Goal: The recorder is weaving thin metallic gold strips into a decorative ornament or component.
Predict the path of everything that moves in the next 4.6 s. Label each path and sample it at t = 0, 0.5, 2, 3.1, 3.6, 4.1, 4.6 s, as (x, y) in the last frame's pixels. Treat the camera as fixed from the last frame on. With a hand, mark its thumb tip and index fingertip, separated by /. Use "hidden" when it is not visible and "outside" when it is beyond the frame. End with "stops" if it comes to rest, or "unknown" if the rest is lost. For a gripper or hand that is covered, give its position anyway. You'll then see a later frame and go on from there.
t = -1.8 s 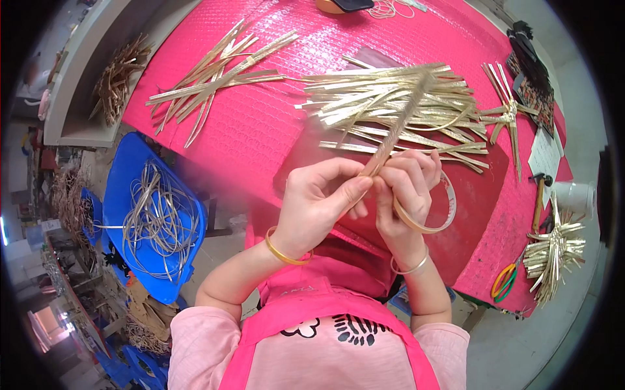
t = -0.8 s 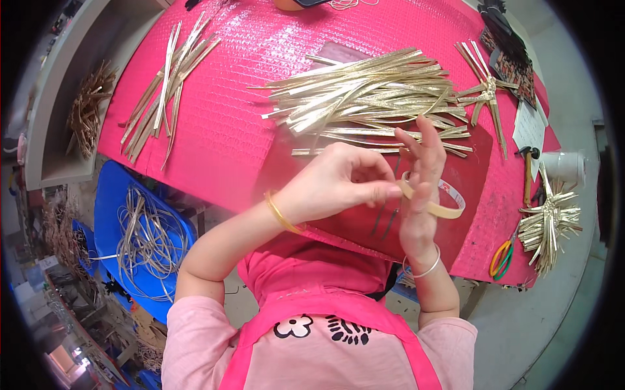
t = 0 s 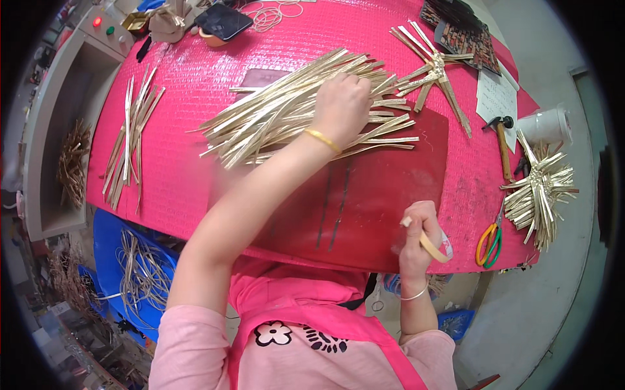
roll of double-sided tape: (435, 245) (469, 175) (421, 198) (444, 180) (432, 137) (388, 227) (398, 206)
small bunch of gold strips: hidden (343, 204) (329, 213) (348, 199) (326, 218) (310, 200) (311, 189)
left hand: (371, 97)/(357, 95) (341, 212)/(348, 207) (332, 203)/(352, 185) (349, 211)/(361, 187) (321, 226)/(336, 222) (305, 211)/(317, 208) (303, 213)/(319, 202)
right hand: (409, 212)/(407, 225) (434, 151)/(447, 141) (359, 173)/(395, 148) (379, 150)/(410, 127) (368, 117)/(389, 100) (364, 232)/(371, 132) (347, 186)/(352, 142)

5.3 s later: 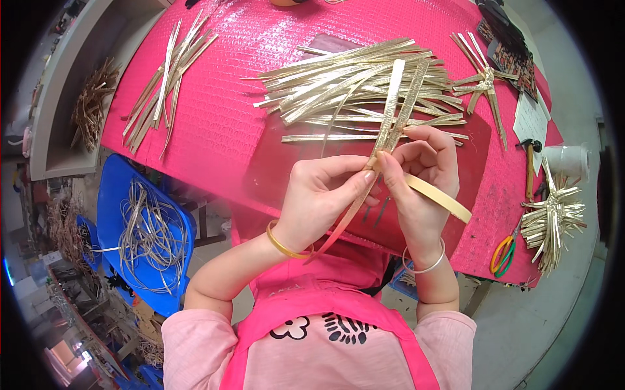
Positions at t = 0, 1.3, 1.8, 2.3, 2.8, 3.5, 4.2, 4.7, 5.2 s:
roll of double-sided tape: (437, 198) (413, 205) (404, 194) (408, 185) (495, 167) (503, 144) (481, 174) (482, 167) (496, 148)
small bunch of gold strips: (376, 163) (368, 166) (357, 167) (341, 163) (179, 60) hidden hidden hidden hidden
small bunch of gold strips: hidden hidden hidden hidden hidden (458, 106) (377, 213) (391, 172) (394, 161)
left hand: (369, 172)/(379, 163) (359, 176)/(361, 155) (349, 169)/(357, 154) (335, 168)/(340, 163) (191, 53)/(185, 29) (450, 109)/(444, 108) (407, 171)/(409, 173) (412, 145)/(421, 134) (403, 150)/(411, 140)
right hand: (382, 156)/(407, 131) (371, 172)/(374, 166) (359, 171)/(374, 154) (343, 167)/(346, 164) (469, 132)/(471, 138) (489, 111)/(491, 112) (442, 163)/(458, 148) (435, 136)/(455, 123) (448, 112)/(468, 105)

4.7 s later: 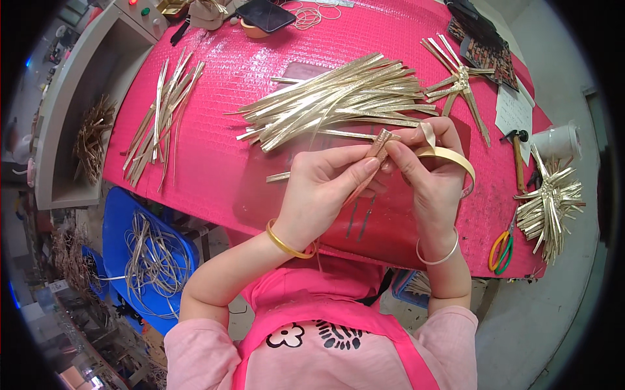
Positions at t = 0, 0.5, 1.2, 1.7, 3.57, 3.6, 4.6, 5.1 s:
roll of double-sided tape: (446, 170) (459, 148) (456, 132) (407, 197) (385, 206) (390, 203) (378, 201) (385, 197)
small bunch of gold strips: (356, 187) (360, 177) (346, 179) (363, 181) (340, 181) (335, 179) (338, 175) (327, 181)
left hand: (372, 160)/(383, 148) (367, 165)/(377, 154) (341, 184)/(348, 180) (356, 185)/(365, 181) (323, 182)/(333, 171) (319, 182)/(331, 169) (330, 194)/(330, 178) (322, 190)/(327, 185)
right hand: (394, 148)/(414, 131) (405, 122)/(426, 111) (403, 94)/(419, 89) (370, 192)/(389, 127) (346, 186)/(351, 179) (345, 188)/(353, 179) (331, 183)/(348, 166) (332, 191)/(334, 190)

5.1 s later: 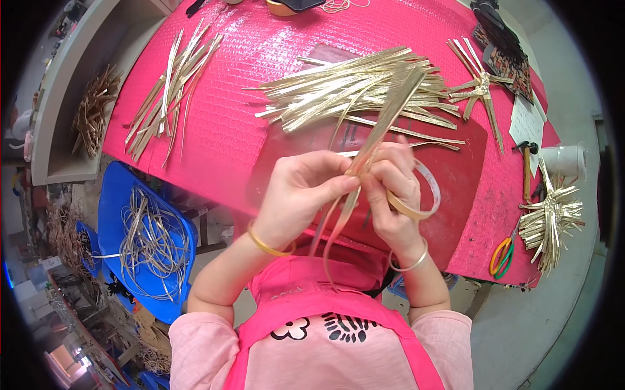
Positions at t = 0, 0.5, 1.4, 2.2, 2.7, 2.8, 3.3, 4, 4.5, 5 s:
roll of double-sided tape: (414, 191) (484, 168) (473, 185) (441, 216) (485, 153) (481, 144) (473, 142) (434, 206) (420, 212) (413, 205)
small bunch of gold strips: hidden (385, 148) (394, 182) (354, 209) (380, 195) (381, 194) (360, 187) (352, 166) (378, 183) (359, 172)
left hand: (354, 178)/(357, 173) (347, 106)/(358, 78) (398, 181)/(403, 183) (349, 214)/(362, 208) (367, 207)/(374, 200) (367, 207)/(374, 201) (356, 194)/(361, 196) (347, 172)/(354, 167) (371, 189)/(380, 187) (354, 173)/(363, 169)
right hand: (361, 180)/(363, 178) (457, 154)/(467, 146) (421, 179)/(441, 158) (375, 202)/(400, 184) (435, 138)/(451, 128) (434, 132)/(449, 123) (420, 117)/(428, 112) (398, 182)/(429, 128) (400, 205)/(426, 140) (364, 175)/(370, 185)

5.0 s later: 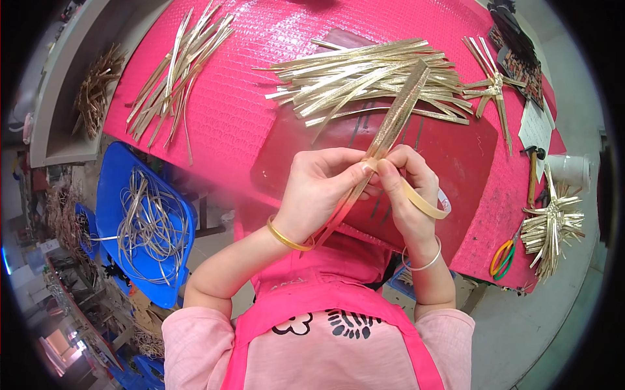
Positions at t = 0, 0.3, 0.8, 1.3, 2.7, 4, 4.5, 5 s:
roll of double-sided tape: (426, 200) (423, 196) (410, 194) (409, 201) (481, 145) (458, 183) (467, 181) (488, 148)
small bunch of gold strips: (373, 162) (371, 164) (369, 174) (370, 171) hidden hidden hidden hidden
small bunch of gold strips: hidden hidden hidden hidden (453, 108) (380, 176) (391, 173) (392, 175)
left hand: (368, 162)/(376, 159) (364, 171)/(375, 162) (353, 166)/(377, 153) (356, 159)/(369, 150) (442, 113)/(442, 108) (376, 168)/(387, 166) (397, 173)/(407, 161) (389, 179)/(395, 174)
right hand: (378, 165)/(382, 176) (368, 168)/(381, 176) (368, 167)/(367, 158) (372, 166)/(378, 155) (458, 131)/(466, 123) (400, 165)/(418, 151) (414, 154)/(438, 139) (453, 111)/(470, 107)

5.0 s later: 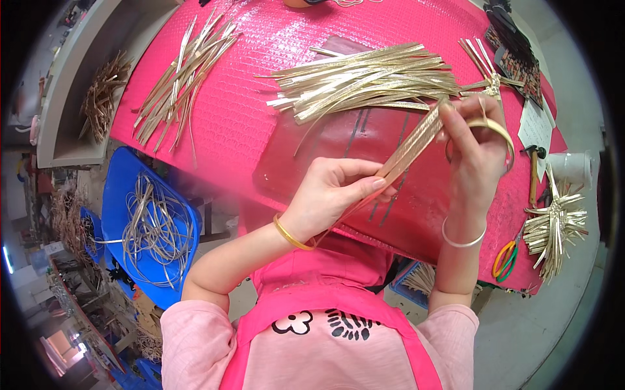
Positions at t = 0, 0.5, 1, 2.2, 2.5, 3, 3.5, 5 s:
roll of double-sided tape: (481, 145) (469, 125) (433, 183) (437, 206) (412, 196) (415, 201) (403, 193) (459, 175)
small bunch of gold strips: (387, 175) (372, 178) (372, 167) (352, 161) (355, 162) (353, 156) (362, 161) hidden
left hand: (384, 178)/(391, 175) (368, 182)/(372, 182) (370, 168)/(379, 167) (353, 165)/(360, 162) (350, 165)/(358, 159) (343, 152)/(358, 148) (348, 166)/(352, 155) (402, 150)/(402, 142)
right hand: (444, 110)/(461, 106) (425, 101)/(443, 95) (437, 164)/(410, 116) (393, 174)/(397, 176) (359, 167)/(366, 170) (380, 161)/(386, 154) (359, 170)/(373, 160) (474, 157)/(449, 113)

